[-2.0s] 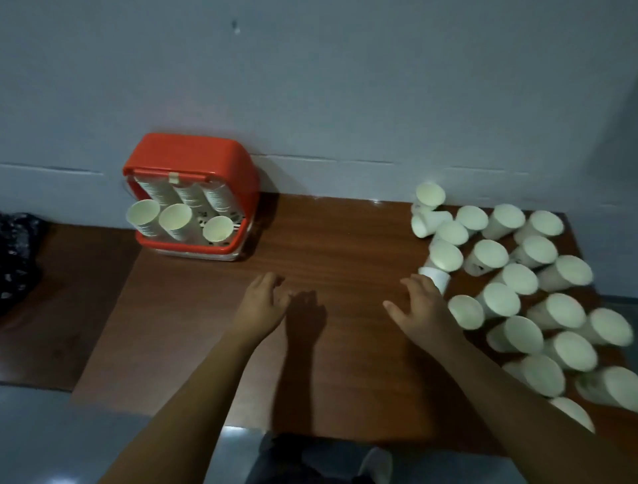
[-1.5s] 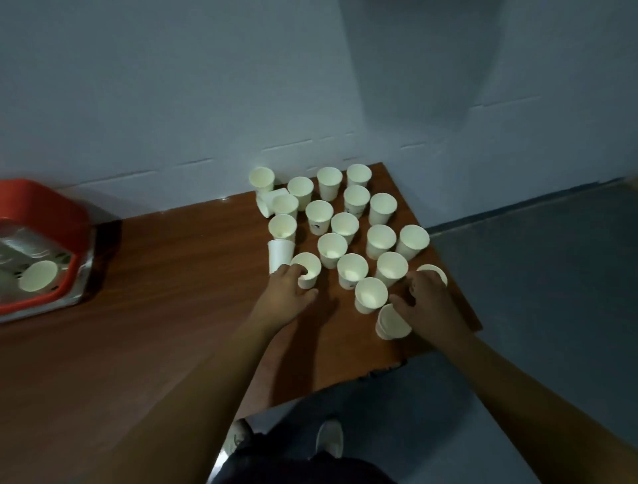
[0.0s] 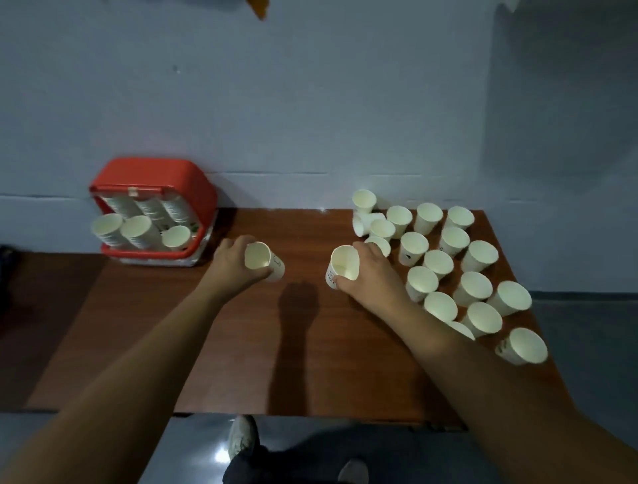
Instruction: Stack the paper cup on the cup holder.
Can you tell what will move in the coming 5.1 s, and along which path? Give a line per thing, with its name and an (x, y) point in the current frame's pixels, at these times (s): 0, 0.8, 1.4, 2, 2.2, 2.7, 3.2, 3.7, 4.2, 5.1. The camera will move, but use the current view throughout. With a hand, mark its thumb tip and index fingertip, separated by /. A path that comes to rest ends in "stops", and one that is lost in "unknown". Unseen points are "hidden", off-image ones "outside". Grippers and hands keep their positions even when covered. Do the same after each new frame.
white paper cup: (264, 260) (66, 210) (106, 226) stops
white paper cup: (342, 266) (120, 203) (131, 229) (138, 228) stops
white paper cup: (378, 247) (378, 247) (378, 247) (378, 247) (378, 247) (378, 247) (379, 252) (333, 238) (271, 222) (73, 208)
white paper cup: (382, 231) (382, 231) (382, 231) (382, 231) (382, 231) (382, 231) (382, 231) (371, 227) (317, 220) (126, 202)
left hand: (271, 272)/(256, 241) (69, 220)/(49, 196) (106, 238)/(105, 212) (124, 257)/(122, 248) (189, 265)/(188, 258) (341, 219)/(340, 206) (378, 262)/(374, 252) (328, 233)/(325, 232) (266, 223)/(258, 227) (75, 219)/(59, 194)
right hand: (334, 277)/(350, 250) (111, 217)/(128, 190) (125, 240)/(136, 216) (183, 243)/(201, 227) (264, 252)/(285, 242) (395, 237)/(409, 230) (393, 241)/(400, 232) (377, 234)/(382, 229) (316, 222)/(321, 222) (111, 211)/(131, 189)

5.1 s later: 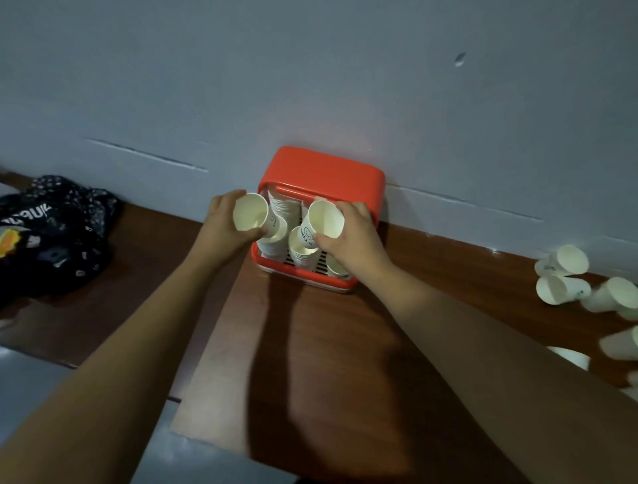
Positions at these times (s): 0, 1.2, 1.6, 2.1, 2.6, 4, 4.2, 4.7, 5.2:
white paper cup: (255, 216) (261, 229) stops
white paper cup: (321, 223) (305, 244) (305, 244) hidden hidden hidden hidden hidden hidden
white paper cup with yellow print: (570, 358) (570, 358) (570, 358) (570, 376) (544, 353) (304, 227) (309, 238) stops
white paper cup: outside outside outside outside (634, 397) (349, 253) (344, 257) (339, 260) (339, 261)
left hand: (263, 235)/(244, 196) (330, 297)/(320, 277) (508, 352)/(488, 336) (610, 370)/(554, 338) (569, 346)/(530, 313) (311, 243)/(300, 211) (310, 255)/(307, 221) (312, 248)/(307, 220) (438, 280)/(435, 275)
right hand: (314, 239)/(333, 209) (444, 304)/(459, 284) (623, 407)/(633, 394) outside outside (342, 266)/(360, 239) (336, 269)/(354, 239) (334, 268)/(350, 244) (517, 303)/(531, 289)

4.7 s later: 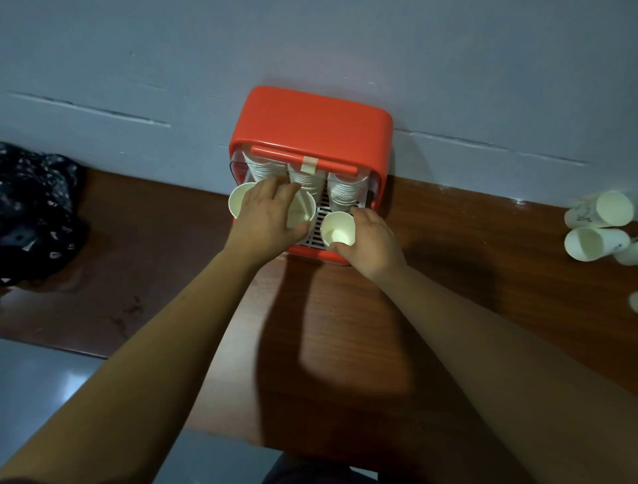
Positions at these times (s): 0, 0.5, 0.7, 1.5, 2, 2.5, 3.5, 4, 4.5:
white paper cup with panda print: (595, 244) (595, 244) (595, 244) (601, 247) (581, 269) (417, 266) (299, 209) stops
white paper cup: outside outside outside outside outside (520, 269) (371, 220) (335, 231) (339, 230)
left hand: (304, 223)/(295, 187) (461, 256)/(456, 249) (559, 244)/(548, 233) (608, 257)/(576, 236) (599, 278)/(565, 247) (430, 290)/(405, 241) (304, 233)/(287, 195) (306, 228)/(289, 185) (306, 233)/(290, 189)
right hand: (333, 244)/(350, 211) (553, 274)/(569, 254) outside outside outside (530, 296)/(546, 247) (365, 241)/(385, 198) (333, 249)/(344, 209) (334, 249)/(353, 214)

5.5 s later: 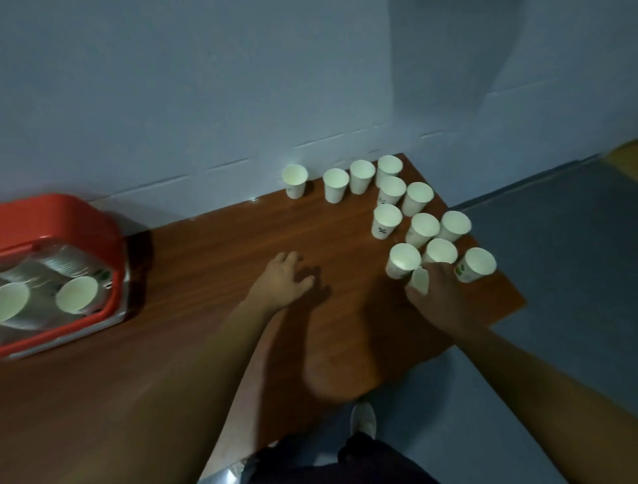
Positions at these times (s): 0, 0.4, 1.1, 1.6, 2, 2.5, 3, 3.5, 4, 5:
white paper cup: (403, 260) (403, 260) (378, 258) (202, 274) (31, 303) (78, 288) hidden hidden hidden hidden
white paper cup: (419, 282) (419, 282) (408, 274) (287, 252) (157, 272) (118, 266) (52, 279) (72, 295) (77, 291) (77, 291)
left hand: (320, 277)/(309, 259) (409, 274)/(394, 245) (383, 273)/(372, 243) (212, 289)/(179, 257) (58, 312)/(7, 287) (87, 302)/(63, 275) (29, 316)/outside (27, 312)/outside (81, 291)/(74, 274) (308, 182)/(281, 173)
right hand: (413, 292)/(428, 272) (434, 298)/(452, 276) (405, 286)/(415, 256) (278, 267)/(284, 228) (143, 289)/(153, 246) (104, 282)/(118, 242) (41, 299)/(49, 258) (68, 310)/(70, 276) (160, 270)/(172, 244) (327, 189)/(336, 167)

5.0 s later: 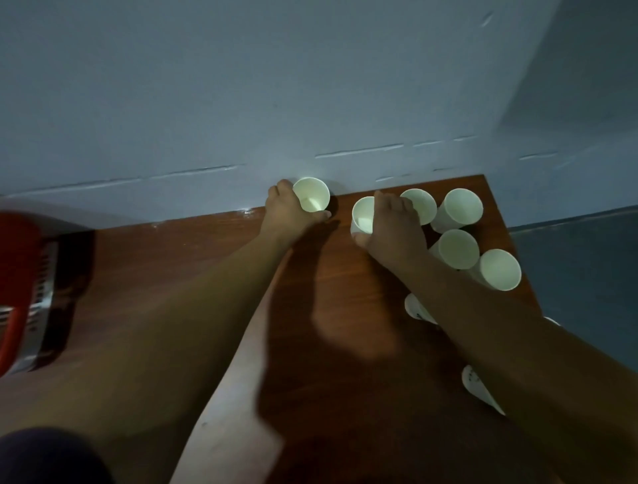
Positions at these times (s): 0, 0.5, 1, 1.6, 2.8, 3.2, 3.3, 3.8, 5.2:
white paper cup: (311, 196) (266, 217) outside outside hidden hidden hidden hidden hidden
white paper cup: (365, 217) (324, 223) (110, 292) outside outside stops
left hand: (327, 214)/(291, 187) (282, 227)/(252, 206) outside outside outside outside outside (65, 408)/(66, 385) (530, 424)/(502, 361)
right hand: (354, 233)/(378, 197) (319, 239)/(336, 204) (86, 328)/(91, 268) outside outside outside outside (212, 405)/(245, 350) (556, 444)/(583, 399)

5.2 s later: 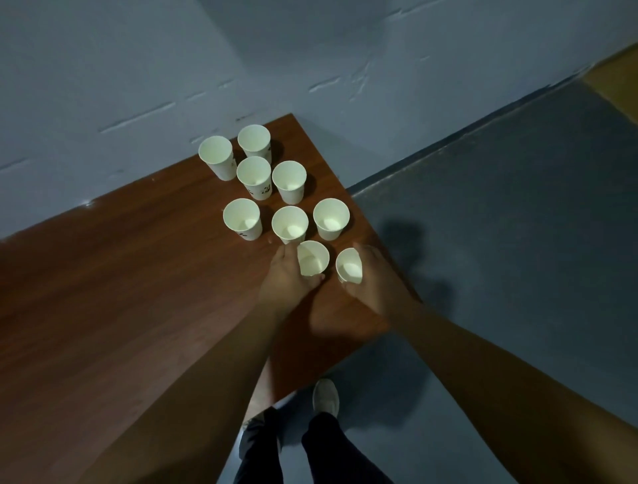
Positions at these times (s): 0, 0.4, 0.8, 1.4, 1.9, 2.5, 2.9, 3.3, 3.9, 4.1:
white paper cup: (312, 259) (246, 275) outside outside outside hidden hidden hidden hidden hidden
white paper cup with green print: (350, 266) (301, 261) (72, 292) outside outside outside outside outside outside outside
left hand: (324, 277)/(301, 242) (265, 283)/(238, 260) (11, 341)/outside outside outside outside outside outside outside (67, 245)/(63, 238)
right hand: (340, 283)/(356, 245) (291, 277)/(302, 228) (90, 306)/(93, 239) outside outside outside outside outside (82, 270)/(92, 236) (156, 211)/(164, 177)

